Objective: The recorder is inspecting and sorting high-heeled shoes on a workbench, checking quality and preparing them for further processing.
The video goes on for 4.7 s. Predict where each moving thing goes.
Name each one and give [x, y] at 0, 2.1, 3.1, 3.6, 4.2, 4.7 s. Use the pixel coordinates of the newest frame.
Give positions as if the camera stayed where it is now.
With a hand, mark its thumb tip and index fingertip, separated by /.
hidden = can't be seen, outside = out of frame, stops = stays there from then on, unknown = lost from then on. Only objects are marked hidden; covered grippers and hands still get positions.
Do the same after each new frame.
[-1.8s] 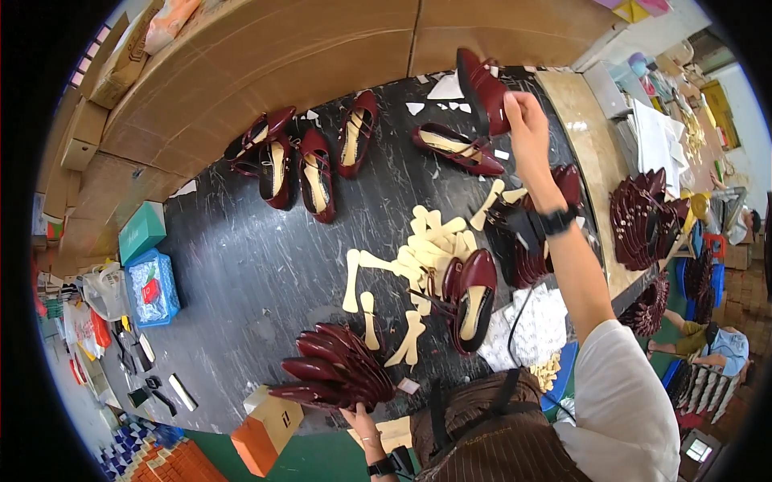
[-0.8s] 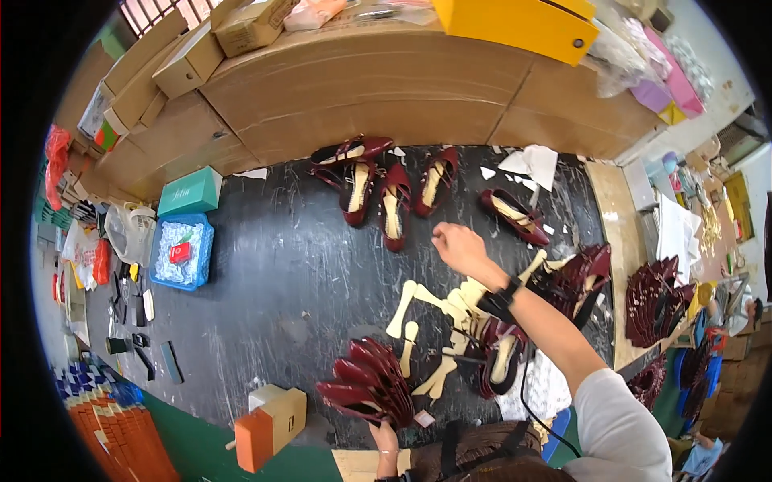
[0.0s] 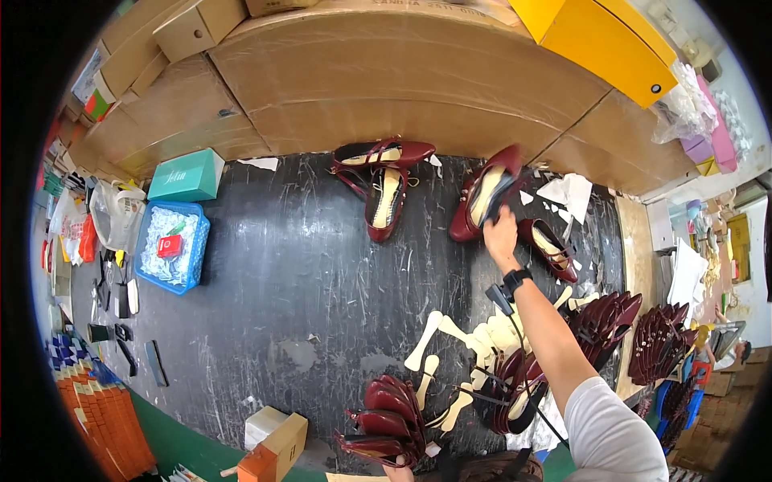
stack of burgundy strapped shoes: [513, 392] [513, 392] [513, 392] [513, 392] [497, 367] [528, 380]
burgundy pointed shoe: [549, 249] [557, 209] [493, 192] stops
burgundy pointed shoe: [385, 202] [385, 202] [396, 208] [592, 361] [511, 362] [550, 375]
left hand: [402, 452]/[398, 448] [390, 452]/[389, 451] [394, 456]/[384, 449] [386, 438]/[380, 428] [375, 433]/[362, 416] [370, 426]/[372, 416]
right hand: [491, 218]/[501, 210] [540, 216]/[546, 211] [405, 235]/[396, 226] [558, 396]/[565, 388] [499, 404]/[508, 391] [528, 419]/[528, 403]

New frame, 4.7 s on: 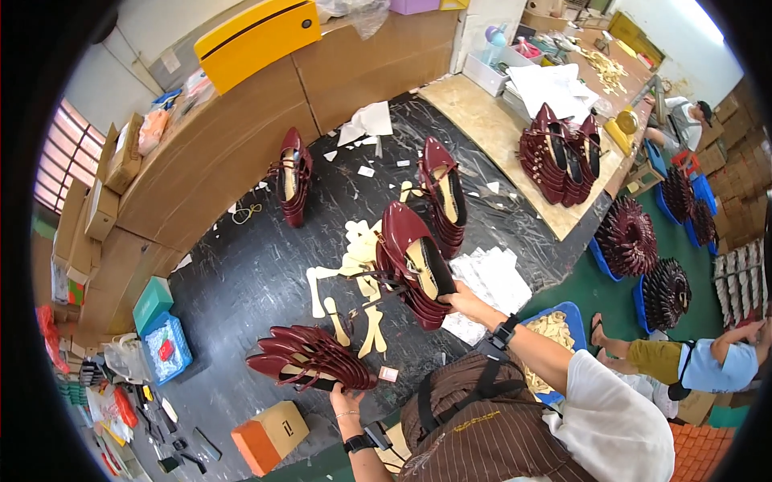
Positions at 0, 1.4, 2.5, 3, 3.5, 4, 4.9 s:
fanned stack of burgundy shoes: [311, 359] [506, 248] [511, 171] [556, 174] [609, 169] [609, 169] hidden
stack of burgundy strapped shoes: [413, 268] [597, 275] [618, 304] [631, 277] [656, 265] [673, 239] [660, 210]
left hand: [338, 381]/[341, 374] [452, 304]/[448, 291] [485, 198]/[476, 197] [529, 194]/[515, 182] [637, 256]/[625, 251] [673, 236]/[665, 239] [658, 208]/[647, 204]
right hand: [440, 298]/[433, 286] [604, 311]/[602, 306] [614, 328]/[611, 321] [632, 298]/[627, 292] [659, 282]/[654, 276] [677, 253]/[674, 248] [673, 225]/[670, 219]

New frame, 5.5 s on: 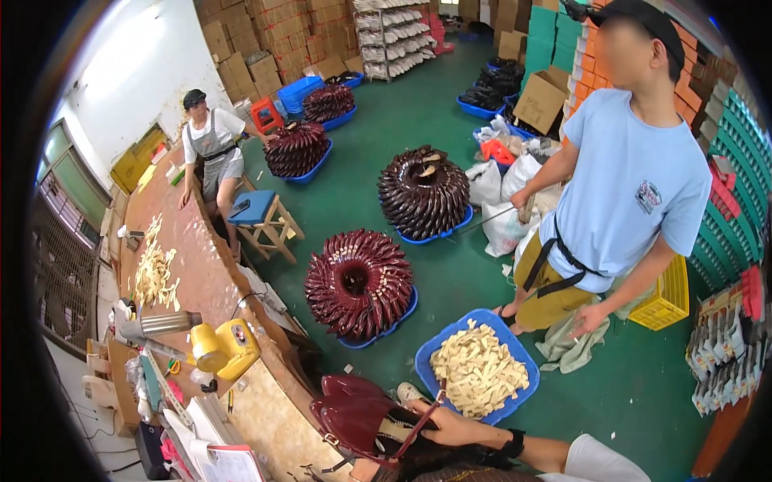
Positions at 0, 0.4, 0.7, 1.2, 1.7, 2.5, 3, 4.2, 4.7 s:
stack of burgundy strapped shoes: [368, 424] [364, 392] [338, 351] [333, 333] [334, 339] [336, 345] [338, 344] stops
left hand: [399, 439]/[394, 431] [381, 419]/[377, 414] [353, 397]/[346, 390] [318, 374]/[326, 365] [315, 378]/[323, 372] [313, 378]/[329, 378] stops
right hand: [422, 433]/[404, 407] [412, 412]/[396, 380] [375, 382]/[362, 348] [348, 376]/[343, 347] [346, 370]/[343, 357] [339, 372]/[339, 361] [341, 373]/[340, 364] [346, 374]/[349, 356] [342, 367]/[339, 362]

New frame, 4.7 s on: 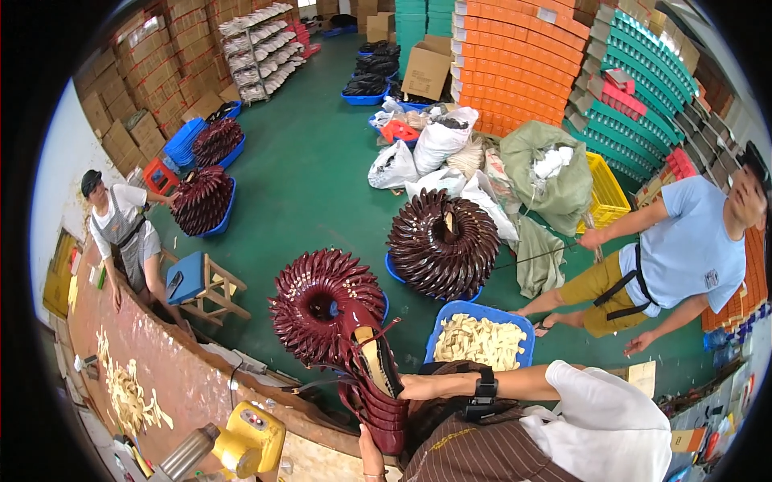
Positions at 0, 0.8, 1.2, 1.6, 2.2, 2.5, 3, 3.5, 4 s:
stack of burgundy strapped shoes: [374, 380] [377, 382] [367, 375] [341, 388] [277, 383] [263, 383] [255, 400] [259, 419] [268, 432]
left hand: [359, 426]/[376, 419] [370, 421]/[376, 411] [365, 423]/[349, 410] [356, 430]/[329, 424] [297, 425]/[288, 424] [285, 420]/[282, 421] [283, 434]/[280, 436] [291, 448]/[289, 453] [305, 458]/[299, 462]
right hand: [392, 399]/[381, 396] [404, 395]/[391, 392] [392, 384]/[380, 386] [363, 393]/[356, 403] [301, 382]/[298, 391] [281, 380]/[280, 387] [270, 395]/[272, 401] [270, 412]/[274, 418] [279, 422]/[282, 428]

